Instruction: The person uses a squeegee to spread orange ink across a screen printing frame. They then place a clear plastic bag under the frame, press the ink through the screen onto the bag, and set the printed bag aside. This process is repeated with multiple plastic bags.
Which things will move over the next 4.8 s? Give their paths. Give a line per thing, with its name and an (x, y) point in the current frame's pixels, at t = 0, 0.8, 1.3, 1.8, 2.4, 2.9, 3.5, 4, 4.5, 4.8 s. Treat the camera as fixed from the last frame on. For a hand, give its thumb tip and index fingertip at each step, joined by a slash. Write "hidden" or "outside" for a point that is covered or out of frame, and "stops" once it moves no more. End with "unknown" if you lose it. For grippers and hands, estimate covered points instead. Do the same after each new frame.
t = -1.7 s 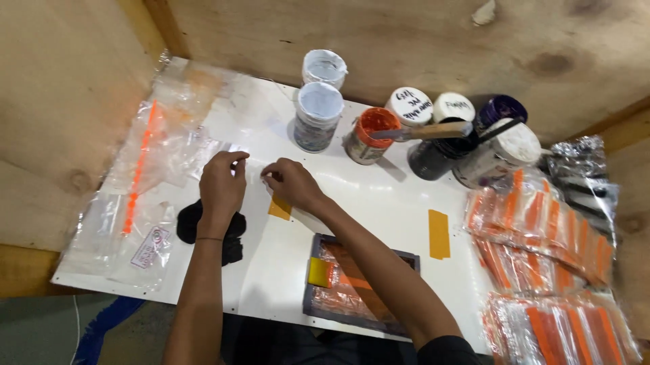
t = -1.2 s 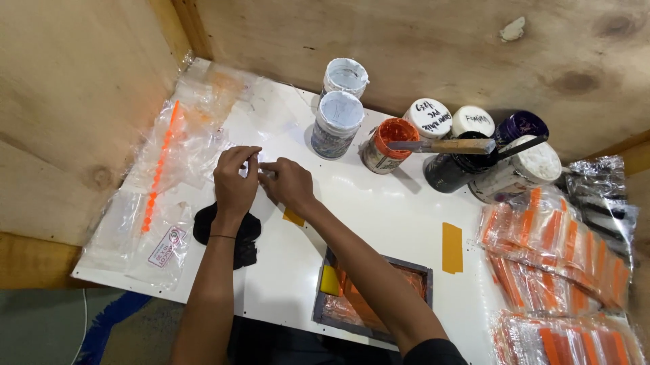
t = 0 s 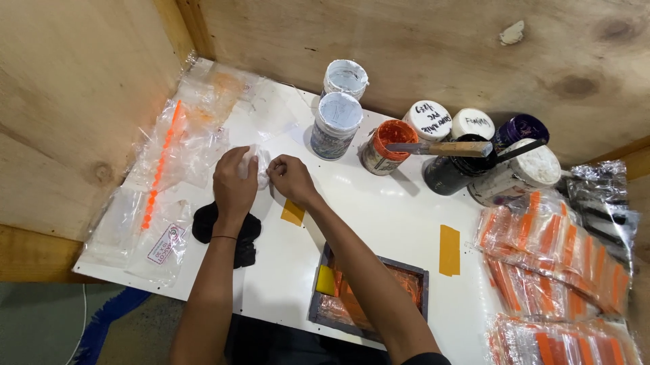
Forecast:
clear plastic bag strip: (259, 167) (257, 163) (262, 167) (257, 161) (275, 167) (279, 176) (303, 186) (360, 209) (404, 225) (406, 228)
left hand: (252, 158)/(250, 148) (243, 164)/(247, 161) (266, 168)/(260, 142) (225, 154)/(225, 142) (265, 178)/(269, 151) (250, 170)/(257, 166) (249, 166)/(250, 164) (289, 179)/(293, 178) (312, 205)/(317, 201) (297, 199)/(300, 192)
right hand: (271, 173)/(268, 171) (260, 174)/(267, 157) (261, 162)/(257, 160) (271, 163)/(269, 163) (273, 162)/(278, 154) (304, 177)/(302, 172) (347, 198)/(343, 194) (381, 217)/(375, 210) (422, 244)/(422, 221) (440, 249)/(440, 224)

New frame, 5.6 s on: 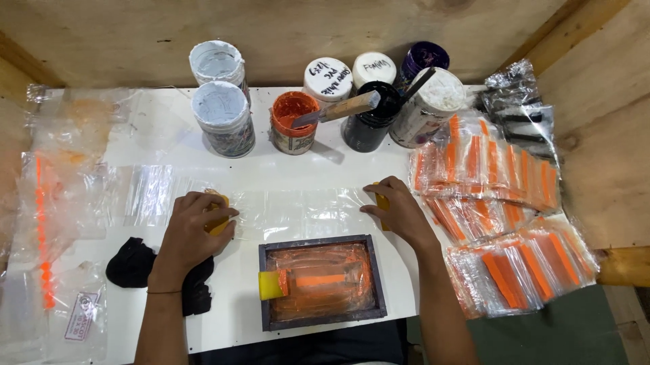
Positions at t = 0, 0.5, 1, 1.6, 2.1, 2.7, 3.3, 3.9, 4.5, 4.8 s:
dark screen printing frame with orange ink: (320, 281) (320, 281) (320, 281) (320, 281) (320, 281) (320, 281) (320, 281) (320, 281) (280, 226) (254, 221)
clear plastic bag strip: (300, 211) (271, 216) (264, 238) (264, 238) hidden hidden hidden hidden hidden hidden
clear plastic bag strip: (152, 193) (152, 193) (143, 196) (189, 200) (302, 217) (310, 212) (288, 219) (279, 221) (284, 232) (284, 232)
left hand: (237, 224)/(237, 214) (225, 209)/(226, 203) (150, 198)/(149, 185) (192, 194)/(198, 189) (243, 224)/(243, 209) (244, 238)/(241, 206) (224, 215)/(222, 195) (226, 210)/(225, 199) (179, 190)/(188, 187) (205, 193)/(205, 186)
right hand: (366, 210)/(365, 193) (336, 210)/(330, 198) (189, 212)/(176, 205) (227, 190)/(208, 175) (367, 207)/(364, 190) (369, 209)/(366, 188) (358, 209)/(353, 188) (309, 249)/(303, 240) (305, 206)/(306, 193) (282, 212)/(290, 204)

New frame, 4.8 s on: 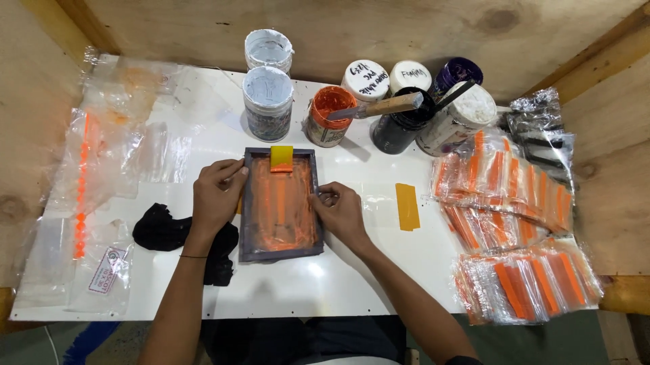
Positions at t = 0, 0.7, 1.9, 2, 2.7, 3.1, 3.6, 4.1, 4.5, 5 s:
small yellow squeegee: (281, 157) (281, 157) (273, 158) (273, 157) (272, 182) (274, 203) (274, 233) (279, 168) (279, 158) (278, 157)
left hand: (245, 168)/(245, 161) (243, 167)/(244, 159) (242, 169)/(243, 161) (243, 169)/(243, 161) (243, 167)/(243, 161) (243, 167)/(242, 161) (244, 168)/(243, 161) (242, 168)/(242, 161) (242, 167)/(241, 160) (251, 181)/(240, 164)
right hand: (311, 197)/(318, 191) (305, 196)/(314, 190) (285, 163)/(277, 150) (284, 161)/(276, 151) (285, 185)/(276, 183) (285, 208)/(277, 204) (289, 238)/(279, 233) (292, 175)/(280, 164) (295, 161)/(293, 150) (337, 199)/(332, 185)

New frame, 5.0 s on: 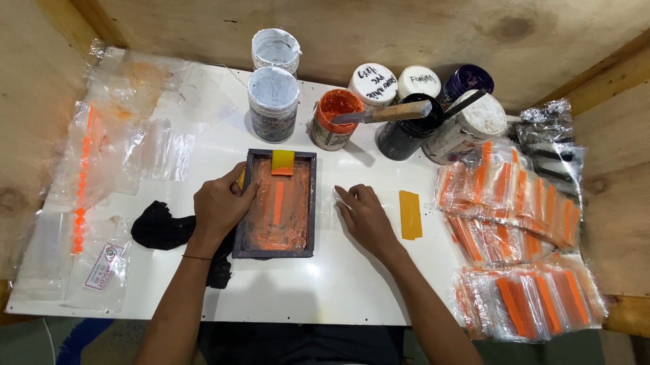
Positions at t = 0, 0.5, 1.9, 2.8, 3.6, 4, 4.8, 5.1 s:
dark screen printing frame with orange ink: (276, 203) (278, 201) (277, 201) (323, 196) (321, 201) stops
clear plastic bag strip: (327, 209) (327, 209) (327, 209) (274, 200) stops
left hand: (254, 182)/(244, 165) (251, 181)/(245, 167) (250, 180)/(243, 167) (261, 183)/(261, 176) (265, 195)/(266, 188) stops
right hand: (340, 205)/(336, 190) (333, 212)/(329, 199) (333, 211)/(328, 194) (352, 201)/(360, 176) (346, 205)/(350, 181) stops

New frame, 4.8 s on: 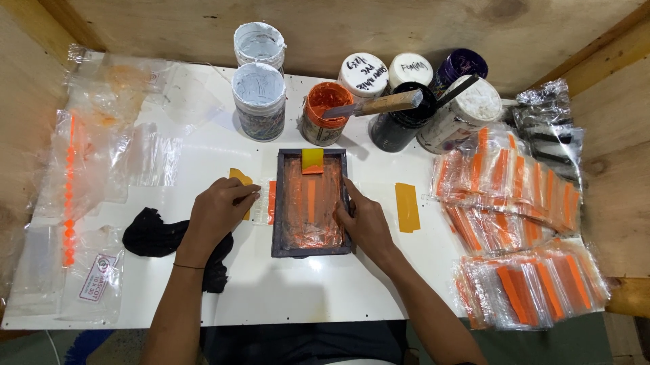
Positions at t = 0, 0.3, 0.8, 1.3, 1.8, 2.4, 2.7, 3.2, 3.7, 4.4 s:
small yellow squeegee: (313, 159) (313, 159) (313, 159) (313, 159) (311, 157) (302, 177) (299, 198) (305, 230) (317, 177) (316, 196)
clear plastic bag strip: (265, 203) (264, 202) (265, 204) (379, 209) stops
left hand: (256, 197)/(256, 188) (255, 197)/(256, 187) (254, 195)/(256, 187) (281, 198)/(285, 189) (282, 201)/(285, 190) stops
right hand: (337, 206)/(343, 180) (337, 206)/(343, 181) (335, 206)/(346, 181) (328, 176)/(323, 163) (318, 159)/(318, 152) (310, 180)/(303, 175) (309, 202)/(301, 196) (315, 239)/(308, 230) (327, 181)/(318, 175) (324, 199)/(315, 194)

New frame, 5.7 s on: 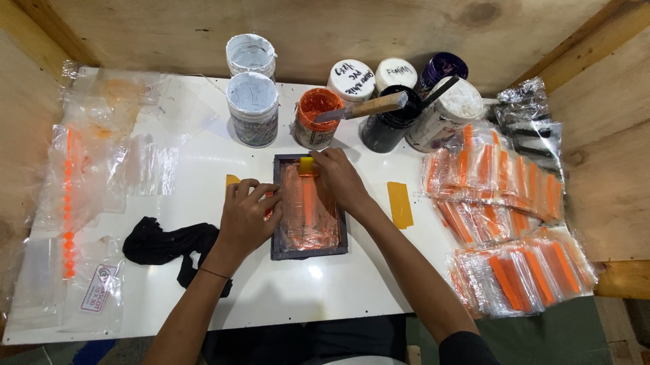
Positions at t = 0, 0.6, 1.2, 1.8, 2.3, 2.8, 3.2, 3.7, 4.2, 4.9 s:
dark screen printing frame with orange ink: (308, 206) (309, 205) (310, 205) (310, 205) (311, 205) (312, 205) (319, 205) (343, 206) (339, 208) (338, 207)
clear plastic bag strip: (378, 199) (378, 199) (276, 201) (279, 200) (280, 200) (287, 197) (301, 192) (306, 196) stops
left hand: (280, 202)/(279, 197) (275, 197)/(279, 191) (254, 188)/(255, 185) (254, 190)/(257, 186) (254, 190)/(258, 185) (255, 189)/(259, 186) (254, 190)/(258, 185) (247, 191)/(251, 186) (244, 189)/(245, 184) (245, 189)/(246, 183)
right hand: (315, 165)/(309, 156) (332, 188)/(335, 168) (335, 189)/(336, 171) (336, 188)/(338, 172) (336, 188)/(339, 172) (339, 188)/(340, 171) (344, 186)/(347, 169) (370, 190)/(371, 172) (361, 192)/(362, 174) (361, 191)/(363, 174)

